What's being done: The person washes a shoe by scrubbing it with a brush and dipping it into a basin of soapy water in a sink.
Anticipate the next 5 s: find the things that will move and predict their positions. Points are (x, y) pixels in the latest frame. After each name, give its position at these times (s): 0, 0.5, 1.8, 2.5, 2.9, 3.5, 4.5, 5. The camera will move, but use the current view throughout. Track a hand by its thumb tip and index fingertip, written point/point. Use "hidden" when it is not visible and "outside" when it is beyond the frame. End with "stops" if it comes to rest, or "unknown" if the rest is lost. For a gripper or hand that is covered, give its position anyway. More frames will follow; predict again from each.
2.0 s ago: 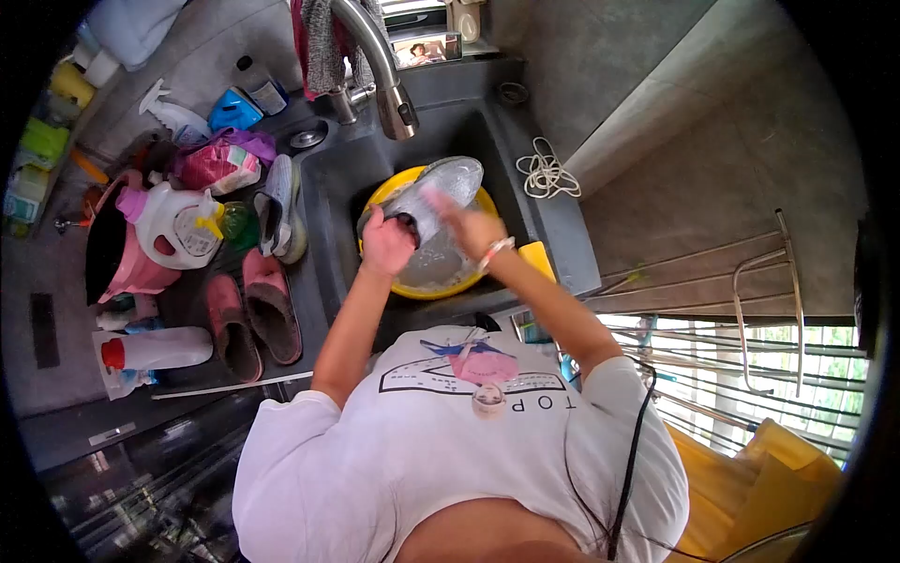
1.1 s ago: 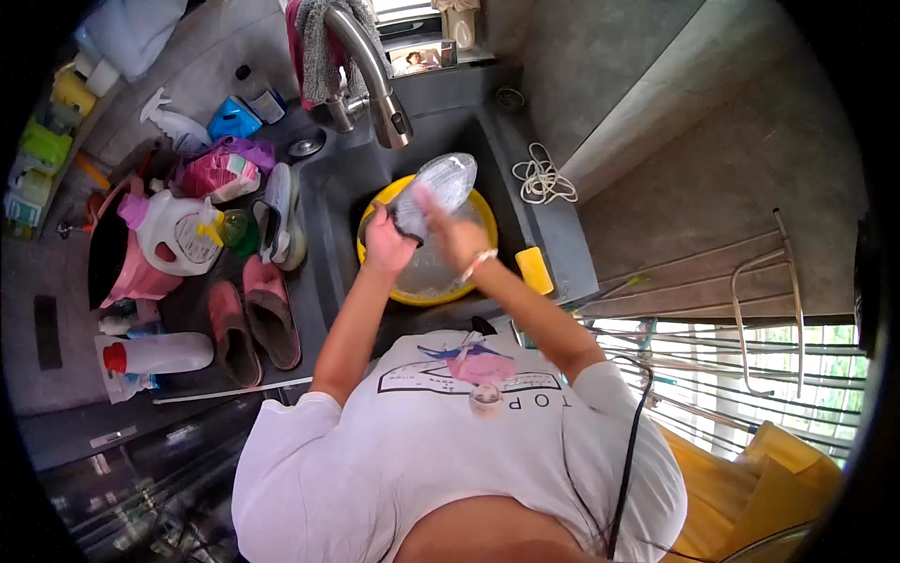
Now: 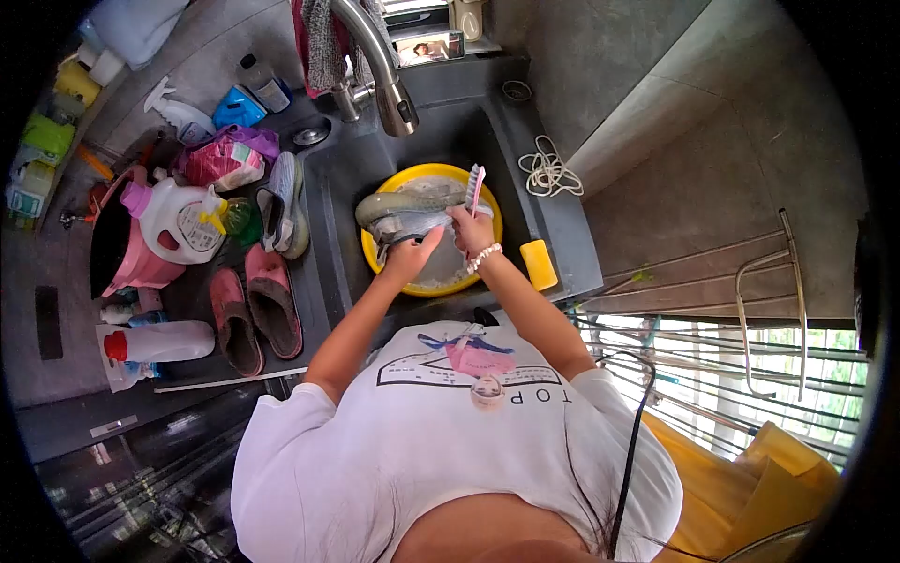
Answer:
grey knit sneaker: (419, 215) (426, 213) (412, 183) (388, 184) (417, 217) (433, 222) (416, 206) (430, 214)
pink scrubbing brush: (475, 190) (464, 195) (389, 177) (399, 162) (423, 214) (403, 159) (448, 168) (463, 178)
left hand: (438, 229)/(438, 219) (360, 214)/(384, 200) (373, 178)/(406, 166) (360, 163)/(393, 156) (383, 187)/(410, 184) (400, 173)/(418, 167) (418, 212)/(431, 204) (408, 187)/(429, 187)
right hand: (449, 209)/(456, 218) (444, 219)/(447, 231) (400, 195)/(388, 166) (405, 184)/(398, 159) (431, 234)/(423, 208) (409, 179)/(404, 147) (434, 219)/(429, 178) (448, 213)/(459, 176)

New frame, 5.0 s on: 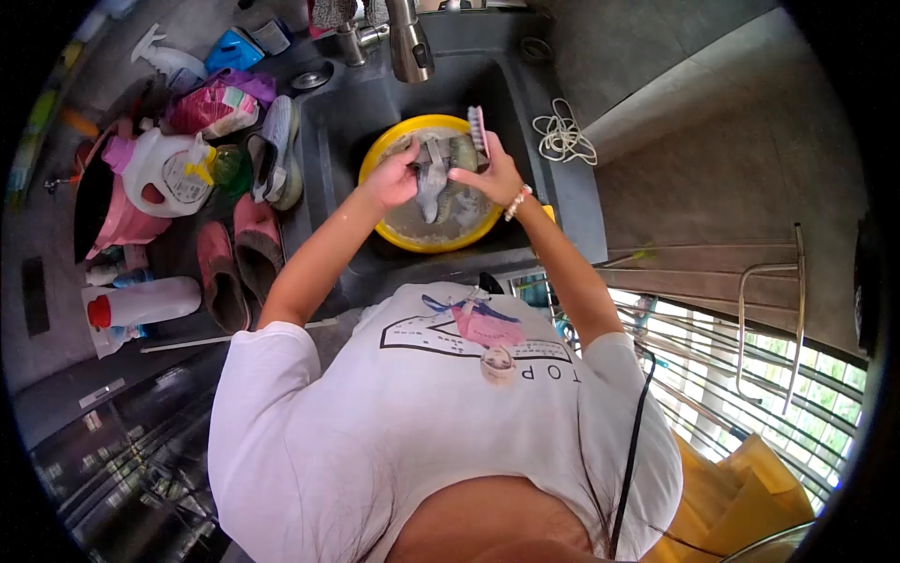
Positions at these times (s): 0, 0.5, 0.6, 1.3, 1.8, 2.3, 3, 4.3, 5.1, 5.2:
grey knit sneaker: (437, 169) (451, 151) (453, 162) (465, 128) (445, 126) (462, 149) (453, 145) (463, 176) stops
pink scrubbing brush: (478, 134) (452, 166) (452, 142) (431, 113) (442, 145) (459, 113) (500, 163) hidden hidden hidden
left hand: (415, 137)/(438, 139) (418, 138)/(441, 135) (429, 142)/(450, 139) (414, 125)/(441, 124) (405, 118)/(428, 115) (434, 141)/(453, 138) (436, 135)/(445, 125) (458, 181)/(459, 173) (461, 195)/(444, 170) (460, 199)/(443, 171)
right hand: (459, 170)/(473, 130) (466, 195)/(457, 162) (464, 169)/(458, 134) (442, 143)/(434, 110) (462, 175)/(456, 139) (469, 143)/(463, 106) (498, 128)/(471, 150) (486, 155)/(467, 180) (478, 161)/(455, 180) (477, 164)/(454, 182)

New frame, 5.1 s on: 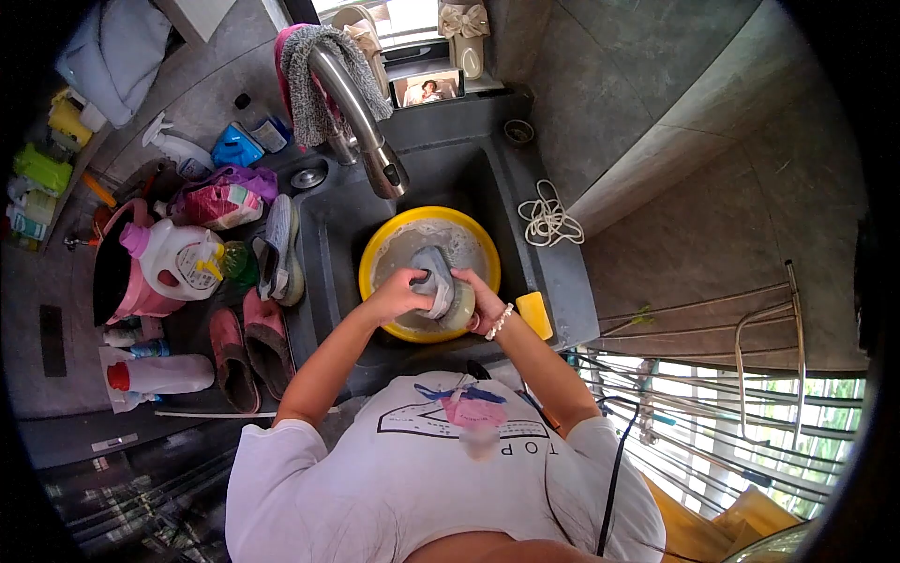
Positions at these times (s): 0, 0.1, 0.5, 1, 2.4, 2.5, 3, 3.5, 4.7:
grey knit sneaker: (443, 287) (442, 287) (443, 287) (442, 288) (440, 288) (439, 288) (436, 286) (439, 277) (434, 265)
left hand: (441, 302)/(428, 274) (441, 305)/(427, 275) (442, 300)/(434, 285) (446, 294)/(425, 277) (427, 288)/(433, 287) (425, 288)/(432, 287) (431, 271)/(444, 283) (419, 252)/(445, 261) (417, 236)/(439, 238)

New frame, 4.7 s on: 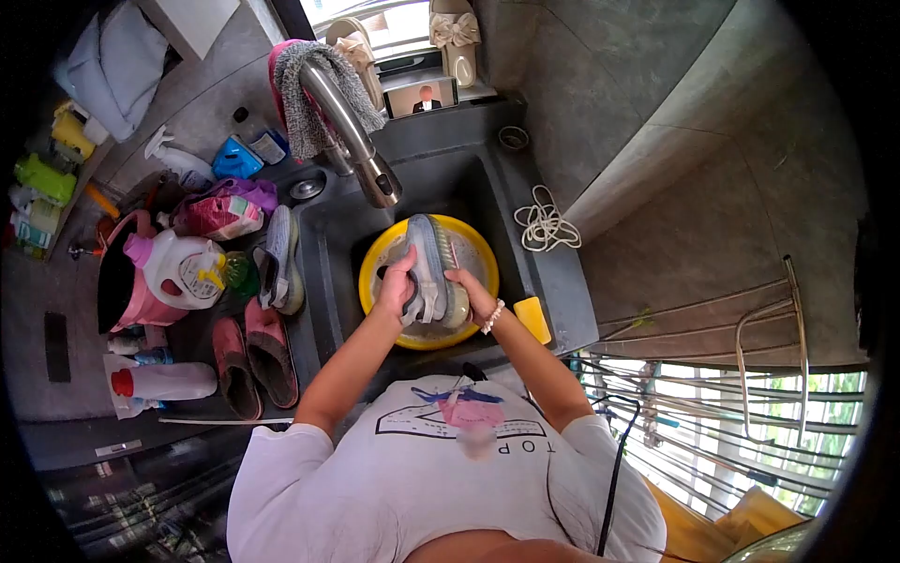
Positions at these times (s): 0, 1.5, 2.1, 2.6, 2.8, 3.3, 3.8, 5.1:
grey knit sneaker: (429, 272) (406, 245) (373, 227) (404, 236) (426, 235) (416, 238) (396, 235) (437, 277)
pink scrubbing brush: hidden (403, 245) (408, 284) (402, 267) (391, 241) (417, 253) (447, 259) (418, 268)
left hand: (412, 244)/(434, 246) (379, 244)/(403, 233) (341, 221)/(366, 205) (372, 235)/(399, 229) (394, 246)/(419, 239) (385, 244)/(410, 230) (351, 222)/(379, 205) (410, 270)/(427, 271)
right hand: (449, 268)/(434, 276) (421, 262)/(407, 243) (427, 299)/(414, 277) (412, 290)/(409, 263) (407, 267)/(398, 234) (429, 272)/(423, 241) (436, 273)/(441, 250) (428, 295)/(421, 268)

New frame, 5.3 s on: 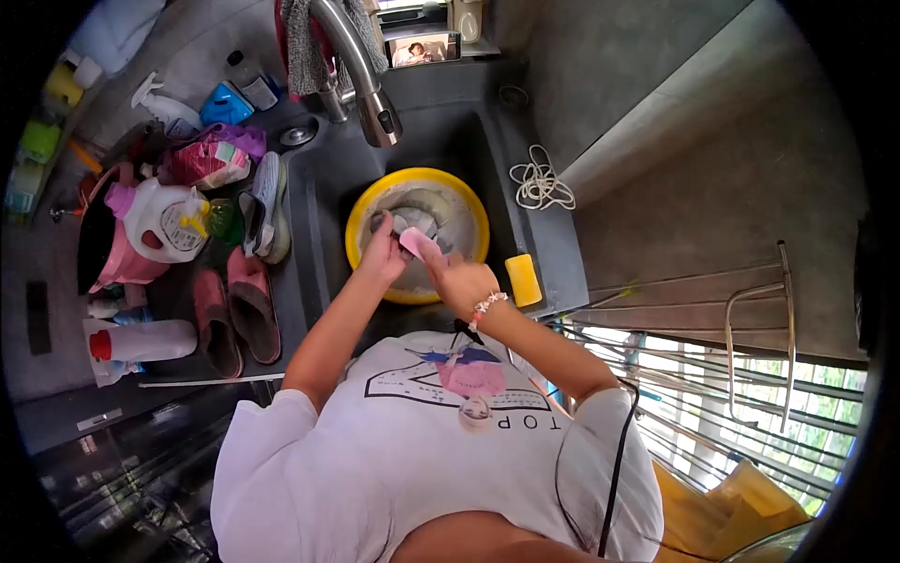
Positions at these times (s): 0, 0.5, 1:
grey knit sneaker: (419, 218) (411, 193) (412, 197)
pink scrubbing brush: (420, 246) (430, 196) (412, 216)
left hand: (392, 212)/(409, 211) (372, 188)/(407, 184) (373, 193)/(403, 186)
right hand: (436, 271)/(425, 241) (437, 227)/(430, 192) (430, 243)/(420, 215)

